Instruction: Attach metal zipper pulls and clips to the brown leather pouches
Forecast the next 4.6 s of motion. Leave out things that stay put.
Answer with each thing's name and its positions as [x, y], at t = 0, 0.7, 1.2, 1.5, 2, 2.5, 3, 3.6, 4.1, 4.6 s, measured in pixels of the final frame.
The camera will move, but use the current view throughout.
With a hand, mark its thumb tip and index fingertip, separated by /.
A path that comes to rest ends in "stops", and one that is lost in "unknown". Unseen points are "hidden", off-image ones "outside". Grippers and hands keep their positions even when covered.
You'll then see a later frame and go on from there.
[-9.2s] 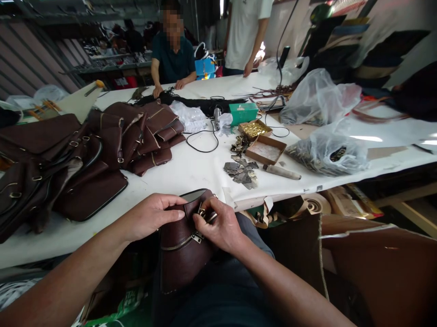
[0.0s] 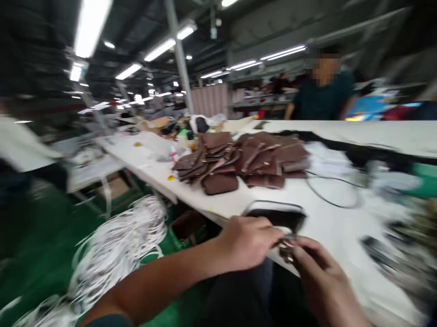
brown leather pouch: [274, 223] [294, 231] [294, 245] [287, 241] [286, 242] [281, 238] [275, 235] stops
hand tool with wrapped handle: outside outside outside outside outside outside outside [330, 256] [338, 264] [325, 264]
left hand: [278, 244]/[284, 244] [300, 256]/[308, 259] [303, 300]/[313, 279] [309, 294]/[316, 286] [302, 288]/[310, 266] [303, 280]/[317, 273] [298, 285]/[312, 269] [296, 282]/[306, 266] [295, 281]/[310, 266] [296, 283]/[310, 266]
right hand: [286, 240]/[282, 237] [316, 248]/[315, 250] [337, 283]/[322, 283] [329, 279]/[316, 279] [329, 280]/[318, 285] [421, 305]/[409, 307] outside [348, 227]/[335, 239] [331, 236]/[331, 253] [316, 243]/[319, 258]

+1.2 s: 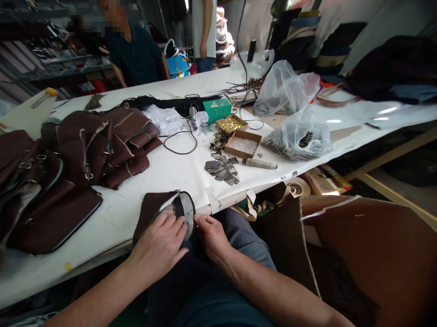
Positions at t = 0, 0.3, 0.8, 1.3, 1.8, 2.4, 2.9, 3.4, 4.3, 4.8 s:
brown leather pouch: [164, 216] [160, 217] [162, 217] [158, 216] stops
hand tool with wrapped handle: [260, 163] [260, 163] [260, 163] [260, 163] [252, 161] [187, 193] [185, 198] [186, 202] [202, 218] [199, 218]
left hand: [190, 246]/[188, 225] [191, 237]/[193, 225] [188, 236]/[186, 215] [187, 229]/[191, 215] [188, 234]/[189, 215] [187, 233]/[186, 216] [186, 233]/[187, 214] [187, 234]/[187, 214] stops
right hand: [195, 216]/[194, 220] [194, 215]/[192, 220] [196, 214]/[195, 221] [224, 185]/[224, 189] [242, 165]/[246, 163] [179, 172]/[183, 185] [165, 194]/[179, 202] [169, 204]/[180, 209] [197, 224]/[195, 213] [197, 223]/[191, 216]

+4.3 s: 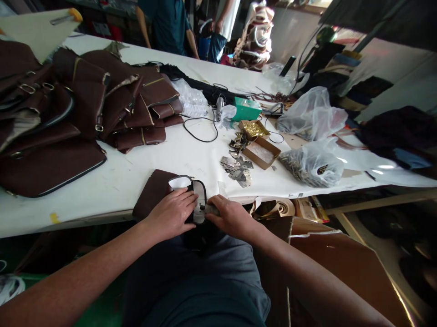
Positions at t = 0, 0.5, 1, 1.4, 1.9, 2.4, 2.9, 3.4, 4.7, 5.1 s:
hand tool with wrapped handle: [212, 210] [205, 207] [206, 206] [206, 208] [206, 208] [208, 210] [209, 208] [228, 202] [276, 181] [276, 181]
small metal backing plate: hidden hidden hidden hidden hidden hidden hidden hidden [244, 190] [202, 210]
left hand: [195, 225]/[199, 203] [195, 224]/[198, 201] [195, 223]/[197, 200] [195, 221]/[197, 200] [193, 221]/[195, 209] [193, 219]/[194, 211] [191, 221]/[194, 212] [192, 223]/[195, 211] [194, 223]/[199, 206] [191, 221]/[198, 204]
right hand: [209, 215]/[209, 204] [209, 214]/[203, 205] [205, 211]/[201, 202] [204, 210]/[200, 206] [204, 209]/[201, 205] [202, 207]/[200, 206] [204, 208]/[203, 201] [223, 202]/[224, 191] [245, 192]/[243, 185] [203, 210]/[206, 209]

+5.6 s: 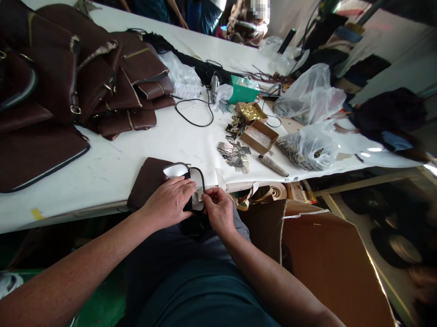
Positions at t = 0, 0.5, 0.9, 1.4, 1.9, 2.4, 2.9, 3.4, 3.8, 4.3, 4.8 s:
hand tool with wrapped handle: [274, 165] [274, 165] [274, 165] [274, 165] [274, 165] [274, 165] [274, 165] [275, 162] [223, 174] [206, 174] [218, 171]
right hand: [203, 194]/[207, 195] [203, 196]/[201, 195] [204, 199]/[202, 196] [201, 202]/[199, 197] [201, 200]/[205, 199] [203, 200]/[204, 199] [207, 199]/[207, 197] [270, 163]/[273, 156] [236, 150]/[226, 160] [204, 154]/[207, 169] [203, 161]/[206, 177]

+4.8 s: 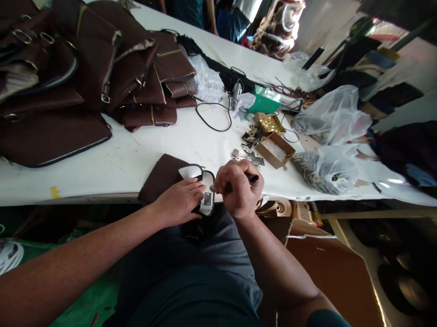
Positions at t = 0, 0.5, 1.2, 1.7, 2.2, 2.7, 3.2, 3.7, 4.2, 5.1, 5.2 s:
brown leather pouch: [173, 181] [175, 183] [226, 244] [222, 229] [223, 218] [222, 211] [223, 218] [221, 216] [199, 231] [231, 246] [230, 245]
hand tool with wrapped handle: [238, 182] [224, 190] [252, 207] [228, 177] [224, 181] [209, 183] [216, 178] [211, 189] [270, 165] [287, 174] [287, 174]
left hand: [202, 215]/[208, 197] [201, 215]/[208, 196] [217, 225]/[224, 198] [209, 213]/[205, 223] [208, 202]/[206, 211] [210, 200]/[208, 210] [213, 206]/[210, 208] [211, 209]/[209, 210] [192, 225]/[187, 217] [227, 227]/[222, 219] [226, 225]/[226, 211]
right hand: [225, 170]/[224, 186] [219, 179]/[221, 193] [243, 222]/[235, 217] [208, 175]/[212, 185] [222, 164]/[221, 180] [197, 175]/[206, 186] [207, 167]/[212, 182] [198, 184]/[207, 196] [259, 160]/[262, 162] [281, 207]/[271, 208] [277, 207]/[269, 209]

